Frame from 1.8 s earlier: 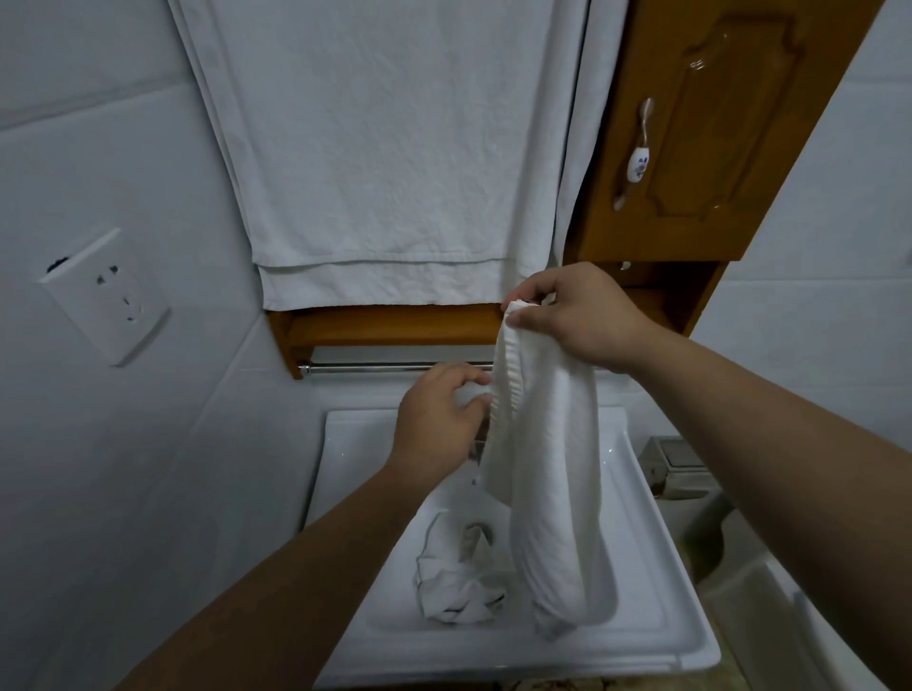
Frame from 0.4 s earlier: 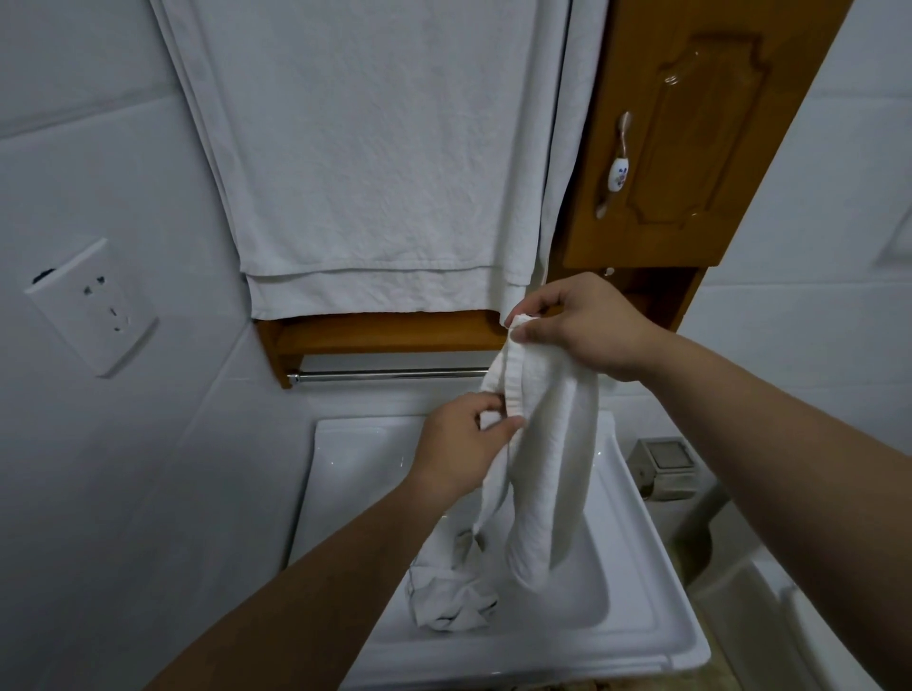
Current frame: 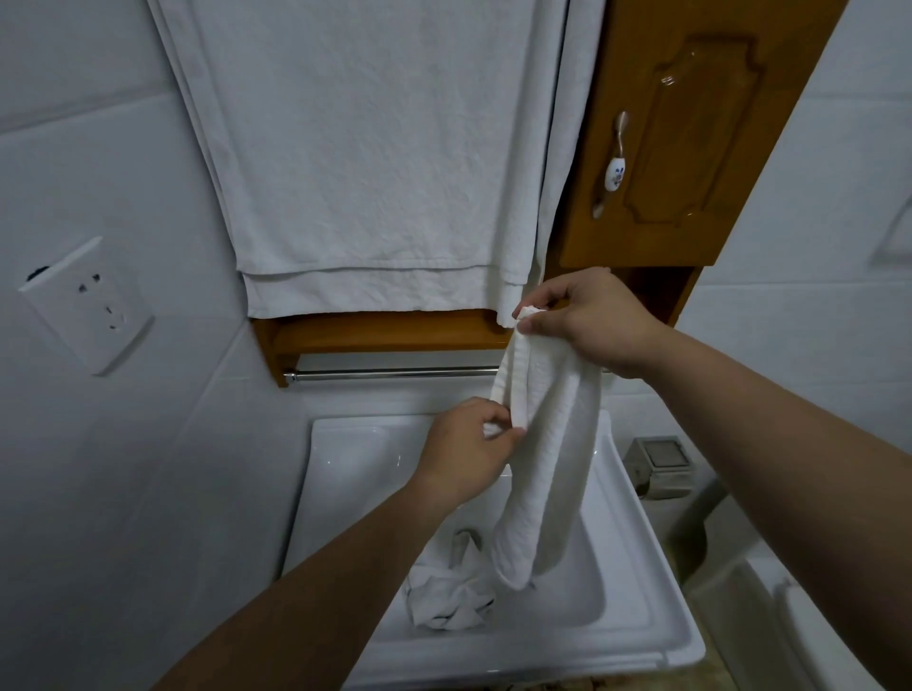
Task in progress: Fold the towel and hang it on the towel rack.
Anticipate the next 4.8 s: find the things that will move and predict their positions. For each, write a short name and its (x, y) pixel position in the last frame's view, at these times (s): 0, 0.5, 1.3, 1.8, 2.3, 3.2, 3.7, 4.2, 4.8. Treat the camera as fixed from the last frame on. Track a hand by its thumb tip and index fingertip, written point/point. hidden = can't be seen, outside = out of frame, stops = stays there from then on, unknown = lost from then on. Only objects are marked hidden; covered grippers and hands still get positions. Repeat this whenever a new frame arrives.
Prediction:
small white towel: (544, 439) (556, 443) (572, 449) (563, 452) (570, 449) (581, 447) (607, 439) (606, 447) (615, 462)
left hand: (521, 425)/(519, 418) (535, 422)/(533, 412) (516, 453)/(514, 452) (500, 463)/(496, 468) (494, 479)/(492, 490) (515, 497)/(508, 501) (534, 546)/(525, 551) (518, 517)/(515, 514) (614, 638)/(618, 636)
right hand: (518, 320)/(513, 313) (526, 319)/(522, 316) (559, 317)/(552, 317) (551, 340)/(542, 335) (560, 321)/(547, 313) (572, 320)/(561, 309) (607, 304)/(591, 298) (610, 319)/(595, 315) (613, 315)/(602, 314)

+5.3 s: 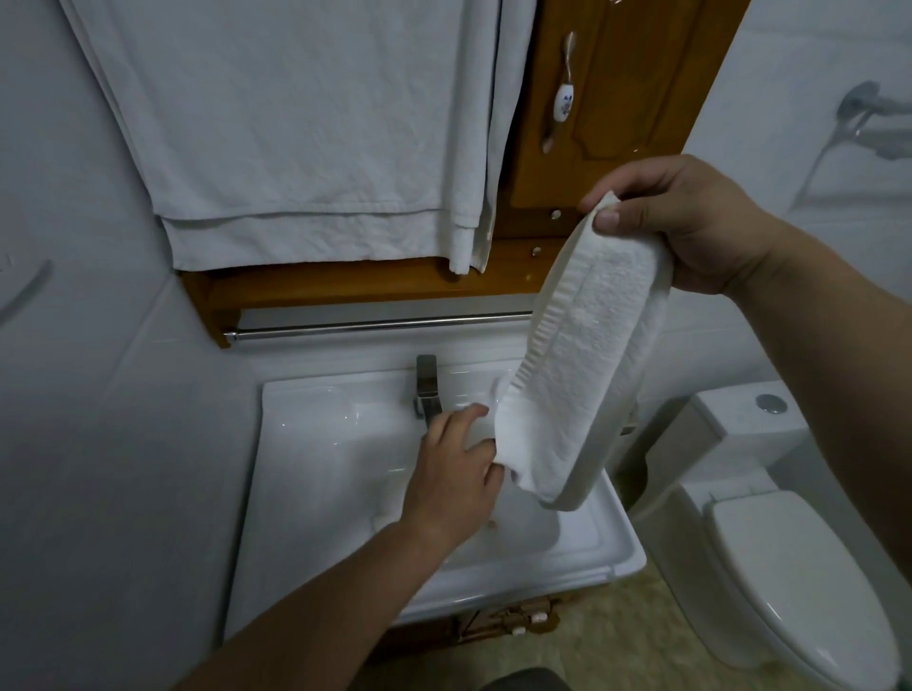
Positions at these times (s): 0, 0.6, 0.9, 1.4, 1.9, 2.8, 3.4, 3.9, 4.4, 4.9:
small white towel: (584, 356) (573, 353) (564, 344) (547, 350) (533, 360) (489, 355) (488, 340) (484, 362) (458, 338) (455, 342)
left hand: (496, 458)/(495, 459) (501, 451)/(512, 453) (466, 445)/(469, 437) (431, 401)/(434, 391) (432, 388)/(434, 380) (373, 331)/(388, 337) (354, 349)/(359, 356) (345, 337)/(336, 323) (319, 288)/(313, 270) (324, 251)/(322, 241)
right hand: (599, 219)/(588, 213) (574, 227)/(568, 215) (599, 209)/(593, 207) (601, 212)/(598, 212) (585, 219)/(581, 221) (592, 231)/(585, 232) (606, 230)/(602, 227) (608, 239)/(601, 238) (594, 245)/(590, 246) (601, 215)/(596, 219)

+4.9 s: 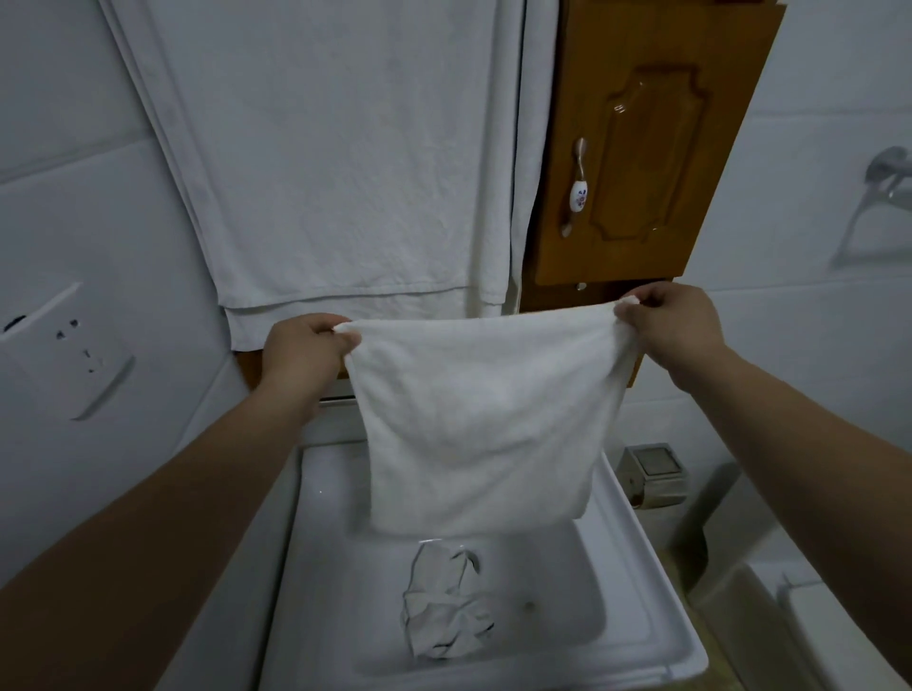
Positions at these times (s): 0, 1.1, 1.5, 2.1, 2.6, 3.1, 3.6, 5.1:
small white towel: (482, 420) (490, 453) (489, 445) (499, 497) (473, 430) (493, 451) (471, 461) (490, 459)
left hand: (360, 337)/(359, 329) (362, 343)/(349, 344) (436, 376)/(426, 379) (418, 365)/(420, 357) (388, 372)/(394, 365) (354, 392)/(359, 382) (393, 385)/(398, 377) (499, 379)/(482, 347)
right hand: (621, 296)/(617, 299) (616, 329)/(623, 321) (567, 366)/(571, 357) (573, 349)/(568, 338) (608, 376)/(594, 363) (616, 386)/(606, 387) (546, 372)/(552, 363) (496, 395)/(490, 364)

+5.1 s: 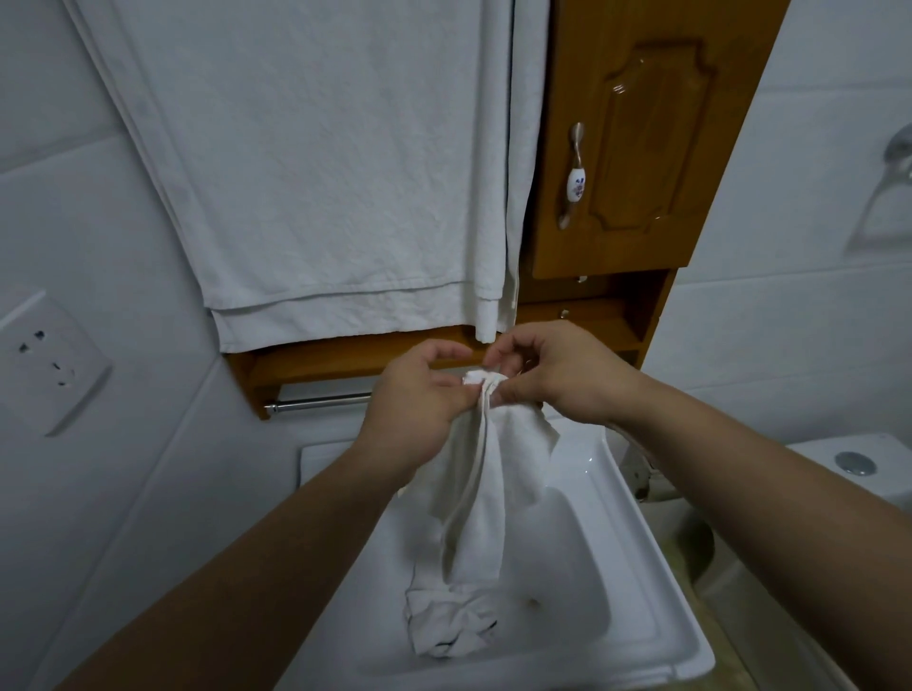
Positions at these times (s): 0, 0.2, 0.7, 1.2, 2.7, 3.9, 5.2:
small white towel: (482, 470) (496, 479) (475, 469) (476, 459) (530, 355) (582, 439) (557, 406)
left hand: (491, 385)/(473, 351) (485, 382)/(462, 340) (501, 408)/(501, 378) (446, 356)/(455, 356) (455, 250)/(453, 250) (540, 397)/(533, 402) (497, 379)/(473, 393)
right hand: (487, 402)/(482, 370) (478, 409)/(470, 377) (487, 403)/(498, 391) (472, 417)/(463, 391) (579, 245)/(582, 246) (625, 394)/(618, 395) (566, 361)/(577, 377)

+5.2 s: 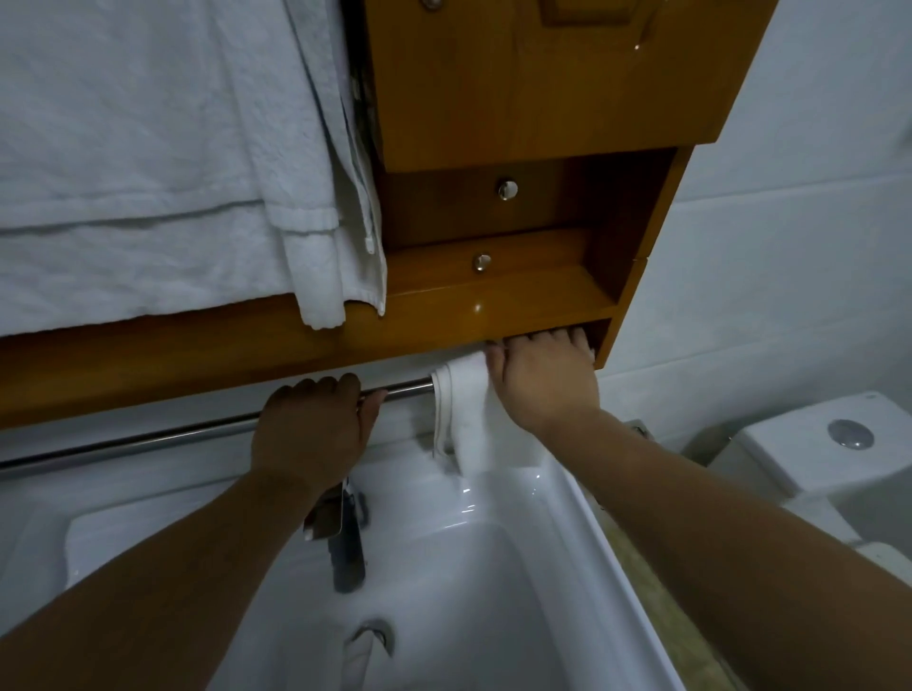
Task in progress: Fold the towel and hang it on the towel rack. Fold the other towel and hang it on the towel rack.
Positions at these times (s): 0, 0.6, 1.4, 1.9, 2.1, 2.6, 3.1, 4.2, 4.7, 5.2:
small white towel: (482, 420) (474, 435) (488, 432) (489, 443) (489, 441) (492, 435) (493, 440) (481, 434) (501, 393) (485, 432)
small white towel: (365, 664) (365, 664) (365, 664) (365, 664) (365, 664) (365, 664) (365, 664) (365, 664) (365, 664) outside
left hand: (374, 386)/(335, 413) (369, 379)/(333, 405) (368, 380)/(336, 408) (415, 498)/(426, 447) (449, 484)/(448, 460) (459, 459)/(448, 464) (485, 499)/(462, 466) (363, 634)/(364, 623) outside/(304, 670) outside/(308, 669)
right hand: (492, 345)/(513, 367) (406, 351)/(451, 382) (426, 358)/(473, 382) (428, 354)/(482, 392) (429, 351)/(487, 391) (432, 348)/(487, 386) (431, 347)/(485, 384) (434, 344)/(486, 382) (419, 412)/(428, 392) (356, 664)/(374, 606)

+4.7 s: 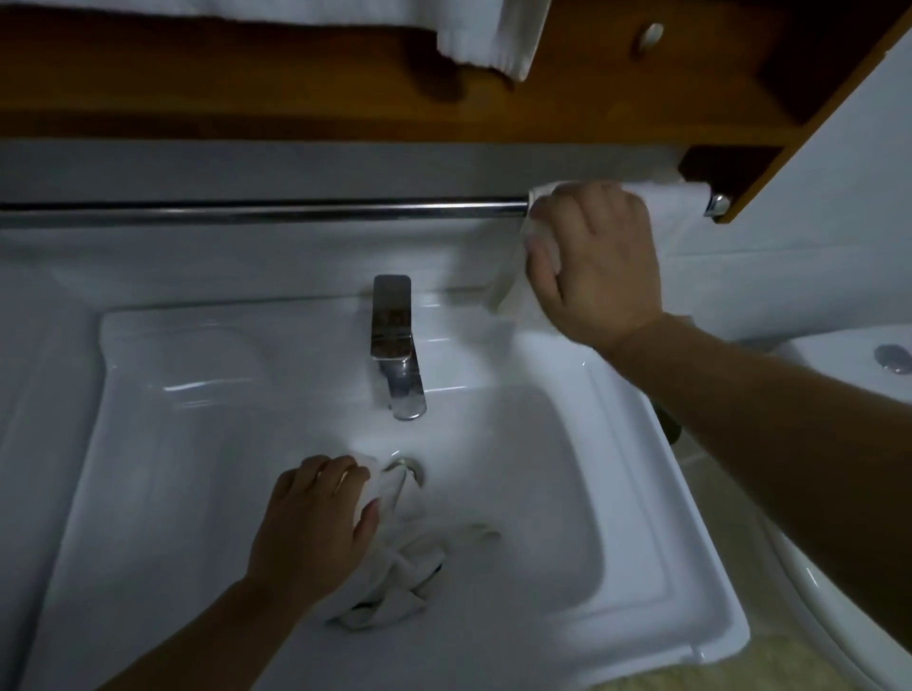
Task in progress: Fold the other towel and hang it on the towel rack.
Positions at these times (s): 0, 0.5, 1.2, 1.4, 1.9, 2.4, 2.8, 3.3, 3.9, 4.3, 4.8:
small white towel: (627, 228) (596, 278) stops
small white towel: (392, 558) (380, 549) (370, 552) (387, 574) (335, 605) hidden hidden hidden hidden hidden hidden
left hand: (369, 504)/(357, 487) (383, 553)/(348, 492) (331, 519)/(331, 492) (326, 540)/(316, 497) (417, 480)/(346, 356) (391, 177)/(368, 190) unknown
right hand: (533, 233)/(541, 214) (398, 492)/(413, 449) (394, 527)/(407, 507) (382, 522)/(401, 518) (294, 365)/(381, 396) outside/(489, 108) unknown

